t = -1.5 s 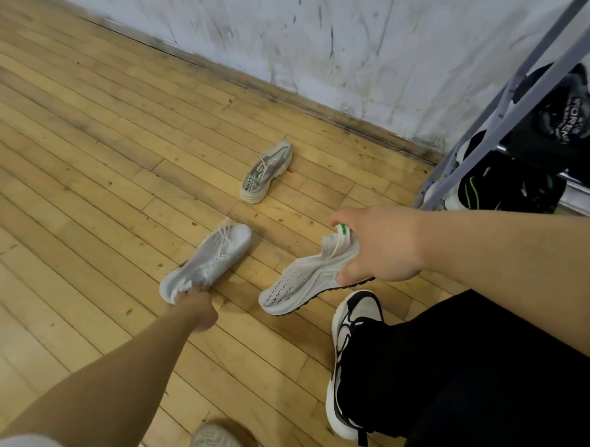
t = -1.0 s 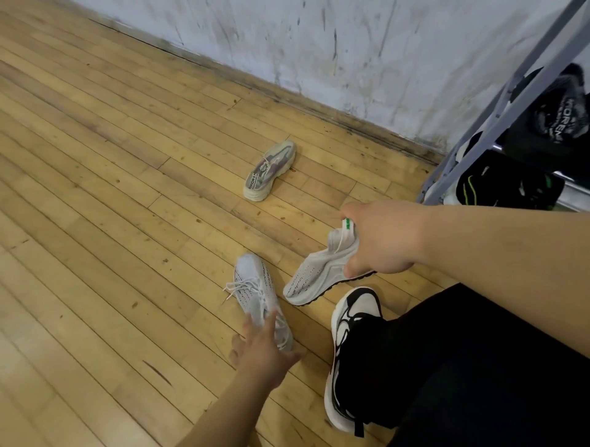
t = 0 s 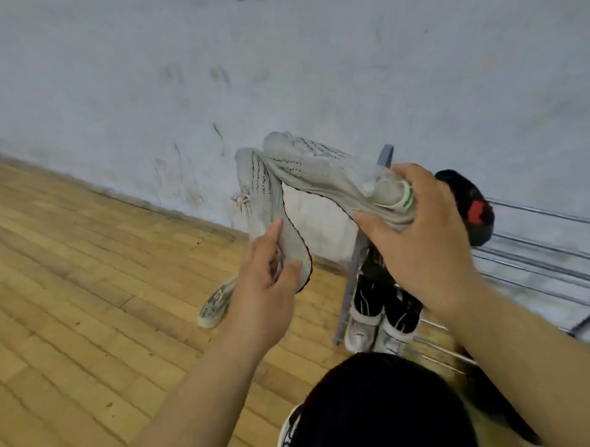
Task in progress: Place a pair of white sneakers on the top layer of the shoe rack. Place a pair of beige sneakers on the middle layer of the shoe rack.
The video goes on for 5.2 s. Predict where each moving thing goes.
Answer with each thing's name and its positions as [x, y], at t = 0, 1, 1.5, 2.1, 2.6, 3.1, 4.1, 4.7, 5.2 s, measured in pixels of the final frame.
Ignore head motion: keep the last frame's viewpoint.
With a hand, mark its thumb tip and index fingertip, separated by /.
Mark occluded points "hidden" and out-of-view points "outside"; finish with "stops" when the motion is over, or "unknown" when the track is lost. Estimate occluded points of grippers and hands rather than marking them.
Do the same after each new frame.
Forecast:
white sneaker with green heel tab: [270, 217] [573, 244] outside outside outside outside stops
white sneaker with green heel tab: [336, 177] outside outside outside outside outside stops
left hand: [294, 253]/[278, 214] outside outside outside outside outside outside unknown
right hand: [356, 212]/[385, 170] outside outside outside outside outside outside unknown

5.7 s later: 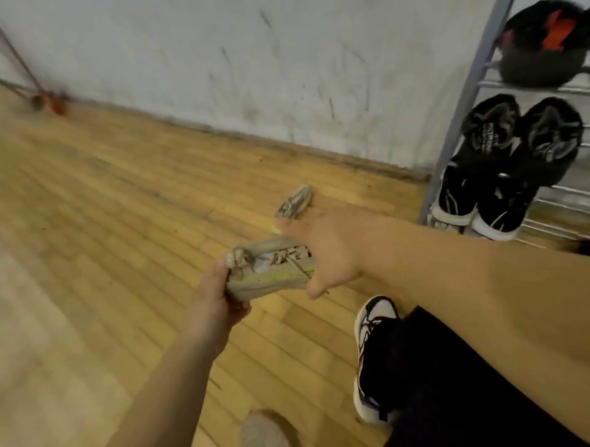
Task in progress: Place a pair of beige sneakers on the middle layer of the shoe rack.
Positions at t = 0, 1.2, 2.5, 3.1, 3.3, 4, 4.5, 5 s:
beige sneaker with lime accent: [272, 267] [336, 307] [342, 328] [481, 152] outside outside outside outside
beige sneaker with lime accent: [267, 430] [268, 336] [292, 378] [344, 130] outside outside outside outside
left hand: [227, 258]/[247, 267] [282, 333]/[247, 308] [311, 428]/[278, 378] [353, 205]/[316, 148] [536, 130]/[516, 14] outside outside outside
right hand: [304, 296]/[274, 213] [351, 321]/[336, 268] [364, 330]/[350, 300] [537, 189]/[494, 76] outside outside outside outside

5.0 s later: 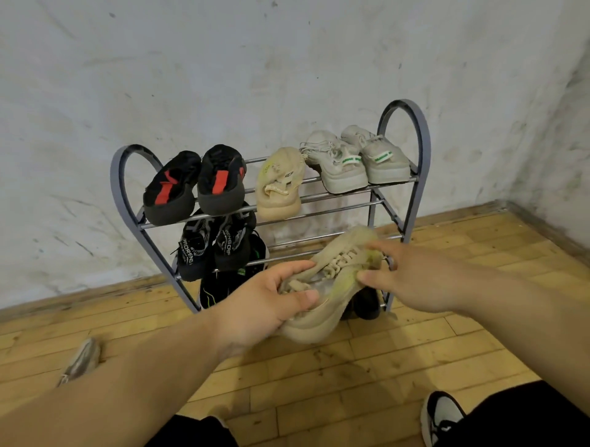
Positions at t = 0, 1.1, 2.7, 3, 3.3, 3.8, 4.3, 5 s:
beige sneaker with lime accent: [332, 284] [369, 276] [361, 264] [357, 257] [355, 248] [366, 244] [364, 243] [366, 257]
beige sneaker with lime accent: [280, 182] [282, 184] [322, 262] [316, 255] [318, 251] [318, 253] [338, 252] [339, 259]
left hand: [316, 293]/[317, 264] [272, 197]/[272, 187] [319, 279]/[315, 269] [317, 276]/[308, 270] [332, 274]/[315, 259] [332, 279]/[315, 259] [344, 282]/[335, 258] [408, 289]/[399, 259]
right hand: [354, 271]/[360, 236] [373, 264]/[361, 236] [372, 264]/[367, 247] [352, 250]/[361, 239] [346, 277]/[351, 249] [360, 269]/[360, 251] [366, 258]/[364, 255] [459, 306]/[458, 282]

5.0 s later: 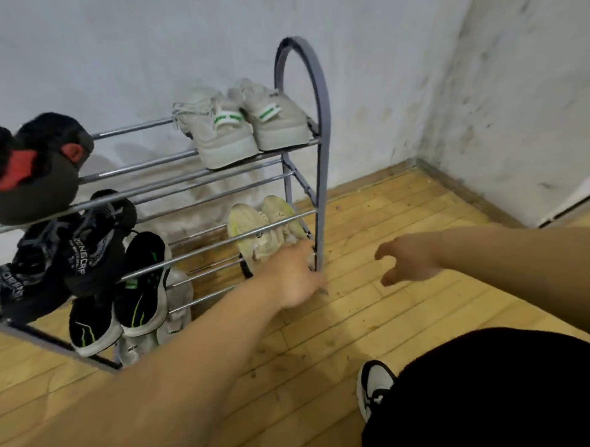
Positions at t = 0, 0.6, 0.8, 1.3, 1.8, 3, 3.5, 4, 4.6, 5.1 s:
beige sneaker with purple-gray panels: hidden outside outside [550, 410] [508, 262] outside outside outside outside outside
left hand: [325, 272]/[314, 238] [530, 404]/[535, 368] [530, 405]/[530, 371] [553, 421]/[539, 339] [481, 275]/[482, 234] outside outside outside outside outside
right hand: [378, 279]/[376, 252] outside outside [549, 384]/outside [487, 244]/[526, 219] outside outside outside outside outside

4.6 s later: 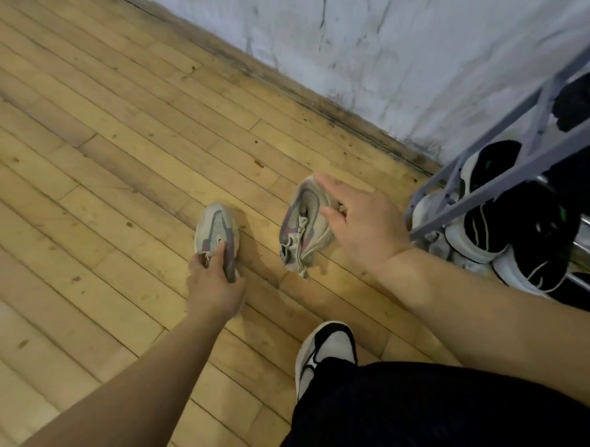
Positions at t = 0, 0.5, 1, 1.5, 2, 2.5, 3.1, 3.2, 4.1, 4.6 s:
beige sneaker with purple-gray panels: [307, 226] outside hidden hidden hidden hidden outside outside outside outside
beige sneaker with purple-gray panels: [217, 241] [373, 169] hidden hidden outside stops
left hand: [241, 274]/[220, 242] [392, 234]/[376, 139] unknown
right hand: [323, 203]/[318, 166] outside unknown

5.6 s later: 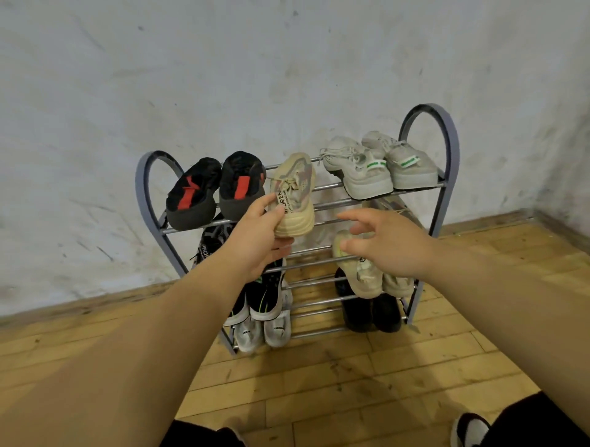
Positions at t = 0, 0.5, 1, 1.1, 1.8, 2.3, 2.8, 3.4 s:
beige sneaker with purple-gray panels: [392, 205] [392, 205] [392, 205] [392, 205] [392, 205] [393, 219] [397, 218] [401, 218]
beige sneaker with purple-gray panels: [293, 194] [329, 197] [372, 275] [375, 291] [355, 246] [357, 237] [360, 230] [359, 226]
left hand: [282, 207]/[280, 195] [314, 229]/[312, 199] [352, 318]/[372, 280] [361, 329]/[374, 298] [353, 264]/[345, 248] [375, 275]/[355, 227] [373, 254]/[357, 222] [372, 252]/[355, 222]
right hand: [337, 241]/[334, 210] [358, 194]/[363, 159] [401, 275]/[375, 251] [400, 289]/[374, 268] [380, 233]/[374, 225] [410, 245]/[404, 217] [415, 244]/[405, 213] [418, 238]/[414, 218]

